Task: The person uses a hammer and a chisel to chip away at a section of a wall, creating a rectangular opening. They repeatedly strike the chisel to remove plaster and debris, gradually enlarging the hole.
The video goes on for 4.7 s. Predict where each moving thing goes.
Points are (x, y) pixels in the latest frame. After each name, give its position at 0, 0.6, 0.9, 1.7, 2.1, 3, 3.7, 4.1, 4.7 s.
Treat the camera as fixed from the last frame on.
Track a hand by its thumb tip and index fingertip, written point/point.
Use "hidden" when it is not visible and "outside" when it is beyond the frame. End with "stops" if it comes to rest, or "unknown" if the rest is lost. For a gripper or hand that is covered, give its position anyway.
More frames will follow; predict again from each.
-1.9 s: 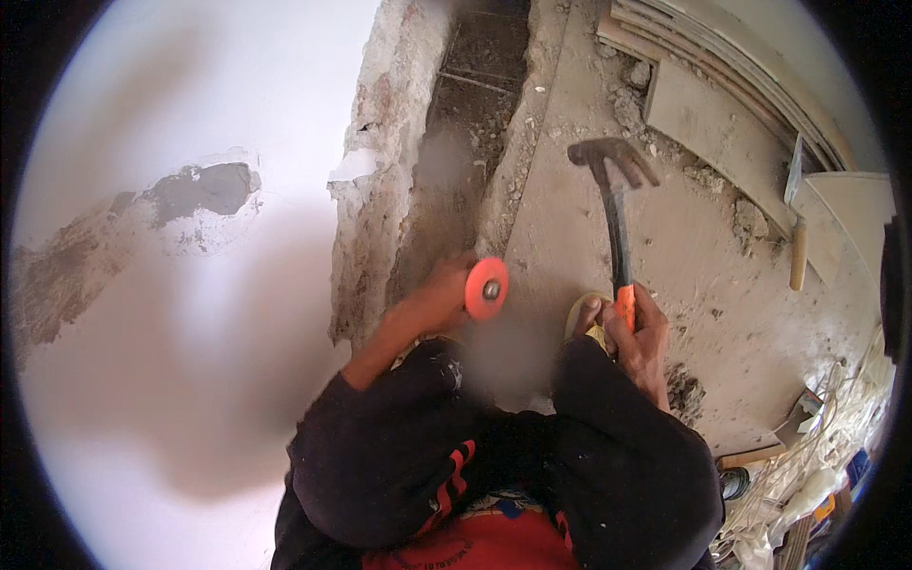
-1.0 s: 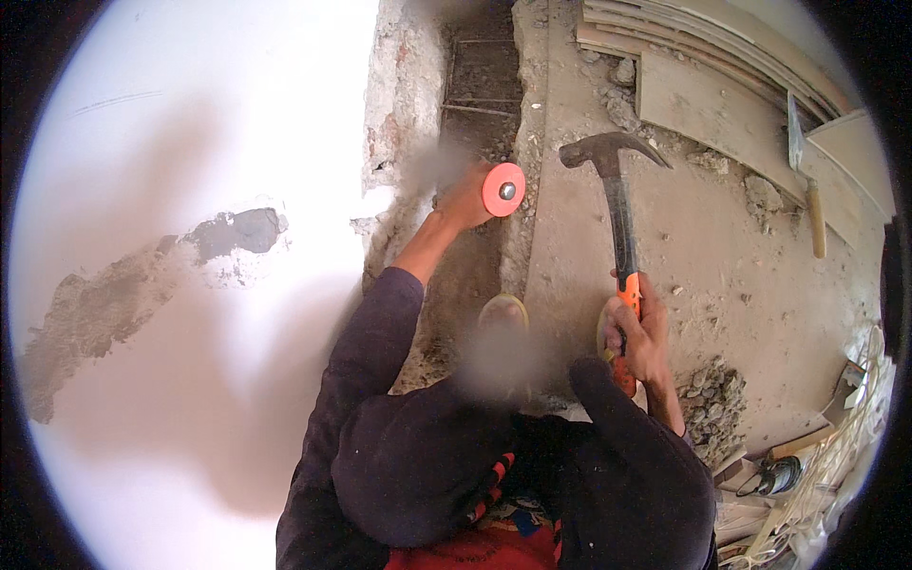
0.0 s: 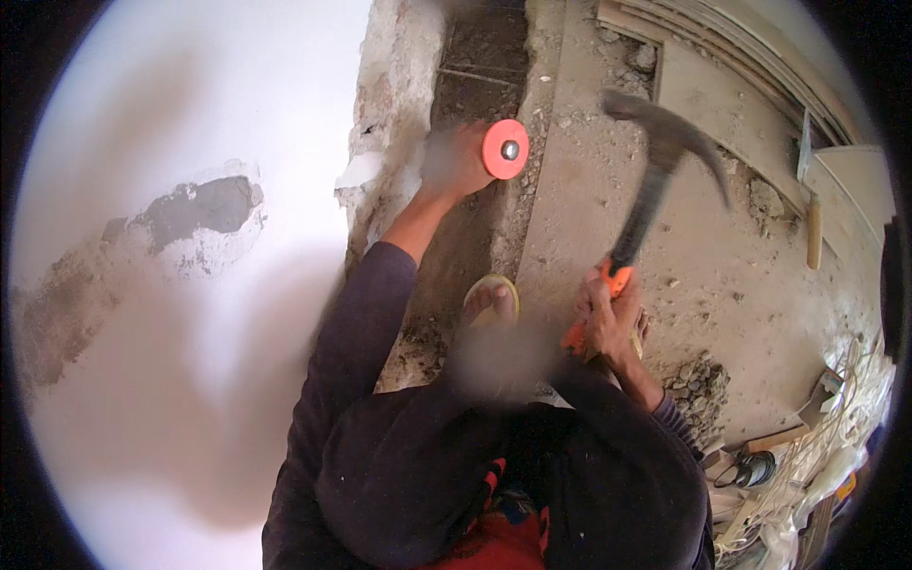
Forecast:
claw hammer with orange and black handle: (637, 221) (627, 219) (620, 208) (638, 209) (742, 241) (617, 193) (689, 291) (645, 237) (665, 189)
chisel with orange grip and hand guard: (496, 152) (497, 146) (517, 142) (502, 136) (489, 130) (493, 122) (491, 302) (448, 320) (464, 96)
left hand: (509, 156)/(500, 140) (510, 154)/(507, 132) (524, 145)/(520, 129) (516, 142)/(512, 126) (510, 134)/(501, 117) (503, 126)/(493, 110) (507, 304)/(497, 274) (475, 331)/(457, 308) (486, 98)/(473, 87)
right hand: (588, 277)/(590, 271) (574, 271)/(580, 264) (592, 267)/(595, 262) (581, 268)/(587, 261) (633, 245)/(636, 231) (603, 252)/(609, 247) (666, 350)/(672, 343) (651, 304)/(658, 295) (665, 274)/(673, 272)

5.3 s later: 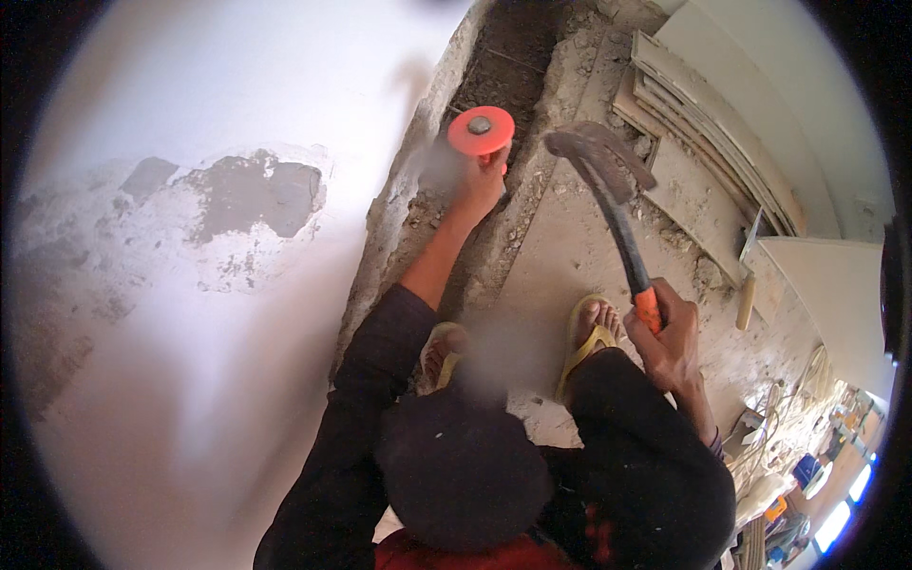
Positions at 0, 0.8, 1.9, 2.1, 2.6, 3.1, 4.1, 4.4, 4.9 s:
claw hammer with orange and black handle: (627, 249) (609, 271) (691, 215) (807, 227) hidden (805, 297) (562, 402) (585, 417) (689, 388)
chisel with orange grip and hand guard: (482, 142) (511, 170) (491, 168) (488, 173) (501, 167) (456, 203) (474, 208) (474, 203) (482, 200)
left hand: (513, 143)/(504, 142) (534, 161)/(521, 142) (534, 161)/(513, 143) (513, 166)/(497, 148) (523, 166)/(516, 147) (476, 188)/(467, 176) (500, 186)/(493, 183) (500, 187)/(485, 179) (509, 183)/(499, 181)
right hand: (631, 314)/(640, 305) (633, 278)/(645, 274) (693, 242)/(693, 244) (725, 223)/(718, 219) (846, 202)/(844, 193) (756, 274)/(757, 270) (610, 296)/(628, 291) (625, 286)/(636, 280) (651, 270)/(659, 276)

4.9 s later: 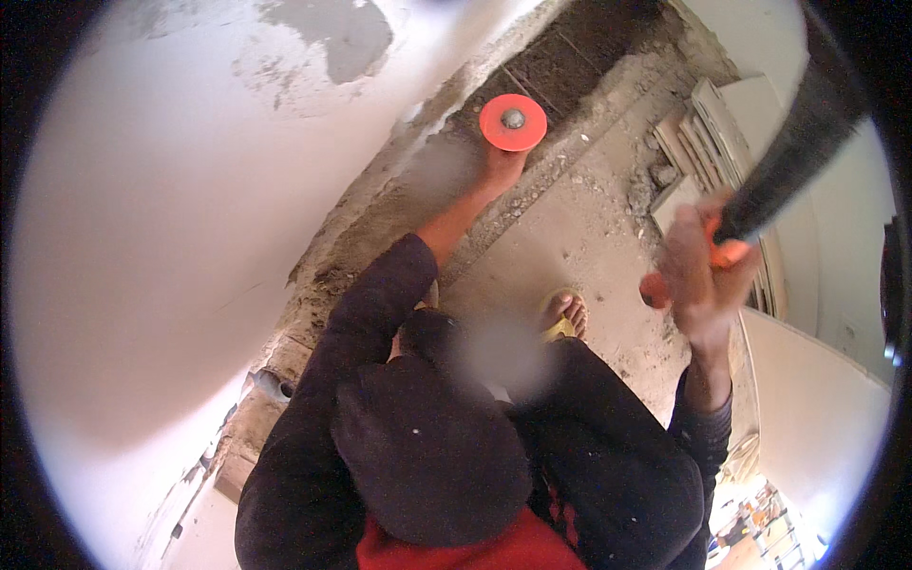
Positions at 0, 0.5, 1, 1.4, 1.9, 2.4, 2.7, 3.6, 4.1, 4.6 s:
claw hammer with orange and black handle: (762, 192) (797, 205) (665, 245) (621, 328) (628, 348) (636, 335) stops
chisel with orange grip and hand guard: (510, 130) (515, 122) (457, 140) (501, 208) (621, 241) stops
left hand: (535, 133)/(525, 129) (542, 132)/(532, 122) (482, 145)/(476, 138) (489, 166)/(498, 165) (640, 242)/(626, 233) (590, 277)/(579, 264) (433, 301)/(424, 293) (387, 381)/(383, 368) (392, 363)/(388, 356) (389, 364)/(387, 358)
right hand: (665, 223)/(668, 237) (702, 205)/(700, 212) (649, 287)/(656, 287) (618, 368)/(627, 360) (620, 379)/(628, 376) (623, 279)/(623, 271) (469, 165)/(487, 136) (444, 190)/(462, 154) (429, 188)/(442, 177) (466, 138)/(480, 128)

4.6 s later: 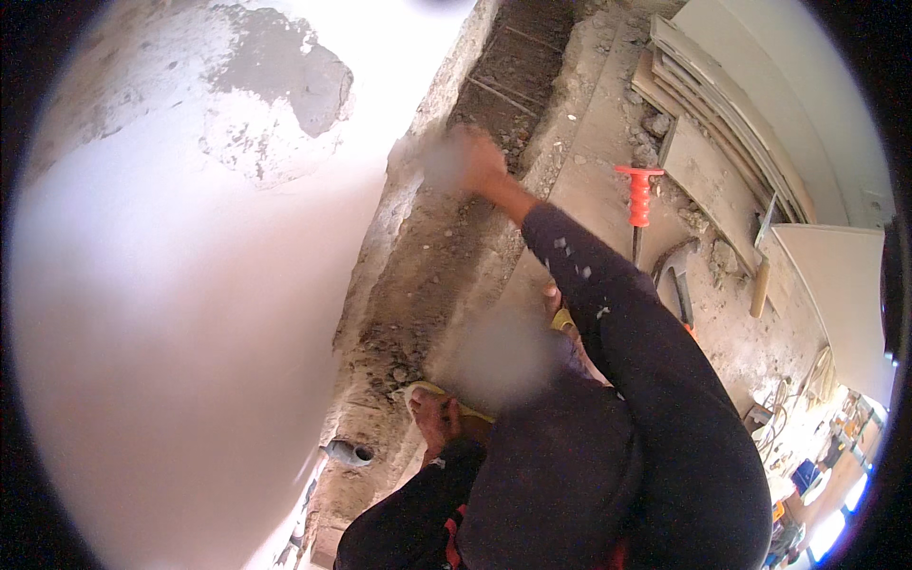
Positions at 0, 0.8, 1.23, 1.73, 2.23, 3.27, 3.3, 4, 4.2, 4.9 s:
right hand: (451, 161)/(460, 147) (491, 90)/(498, 83) (489, 71)/(498, 68) (463, 143)/(460, 121) (472, 147)/(475, 123) (439, 203)/(444, 189) (445, 190)/(450, 174) (460, 146)/(460, 136) (468, 160)/(468, 148) (475, 168)/(472, 151)

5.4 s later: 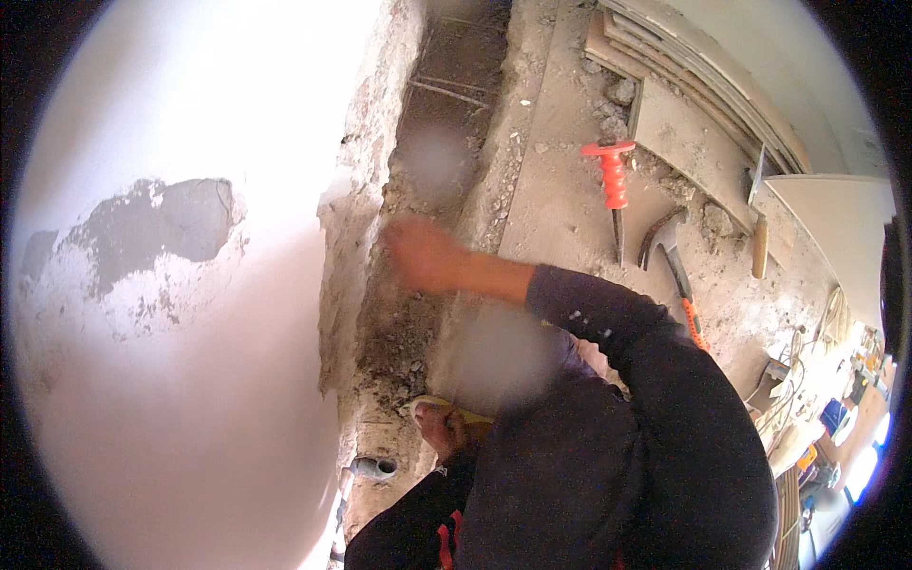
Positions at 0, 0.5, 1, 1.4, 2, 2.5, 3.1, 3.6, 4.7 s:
right hand: (403, 272)/(390, 234) (428, 226)/(427, 208) (437, 194)/(440, 164) (425, 203)/(425, 177) (433, 198)/(426, 172) (401, 229)/(397, 209) (420, 212)/(414, 193) (407, 247)/(409, 224) (423, 216)/(428, 191)

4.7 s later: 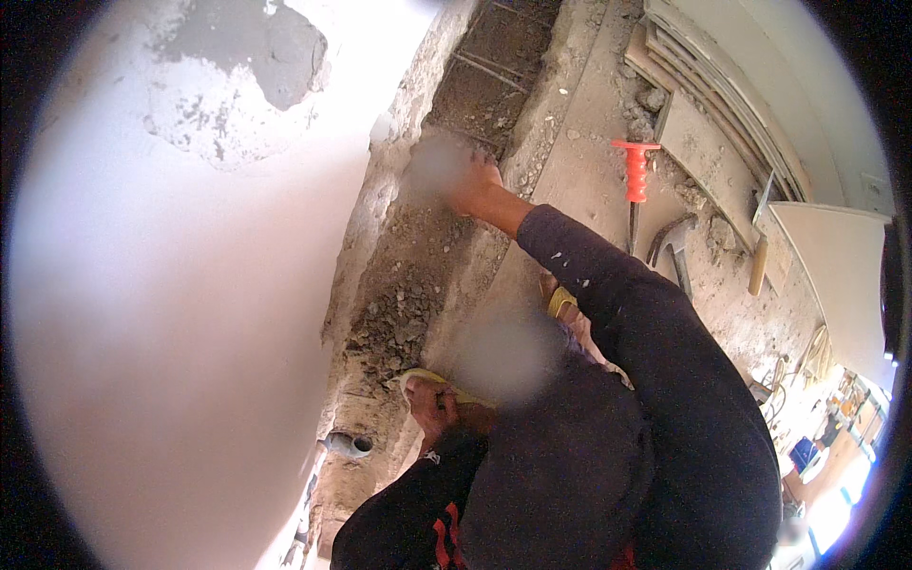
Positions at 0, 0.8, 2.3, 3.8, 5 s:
claw hammer with orange and black handle: (683, 275) (683, 275) hidden (687, 274) (694, 223)
chisel with orange grip and hand guard: (636, 190) (636, 190) (636, 190) (636, 190) (547, 136)
left hand: (445, 391)/(442, 386) (444, 392)/(441, 388) (443, 393)/(440, 388) (421, 339)/(414, 318) (575, 146)/(564, 130)
right hand: (442, 187)/(450, 164) (453, 164)/(453, 157) (456, 175)/(455, 173) (680, 309)/(692, 288) (680, 264)/(673, 262)

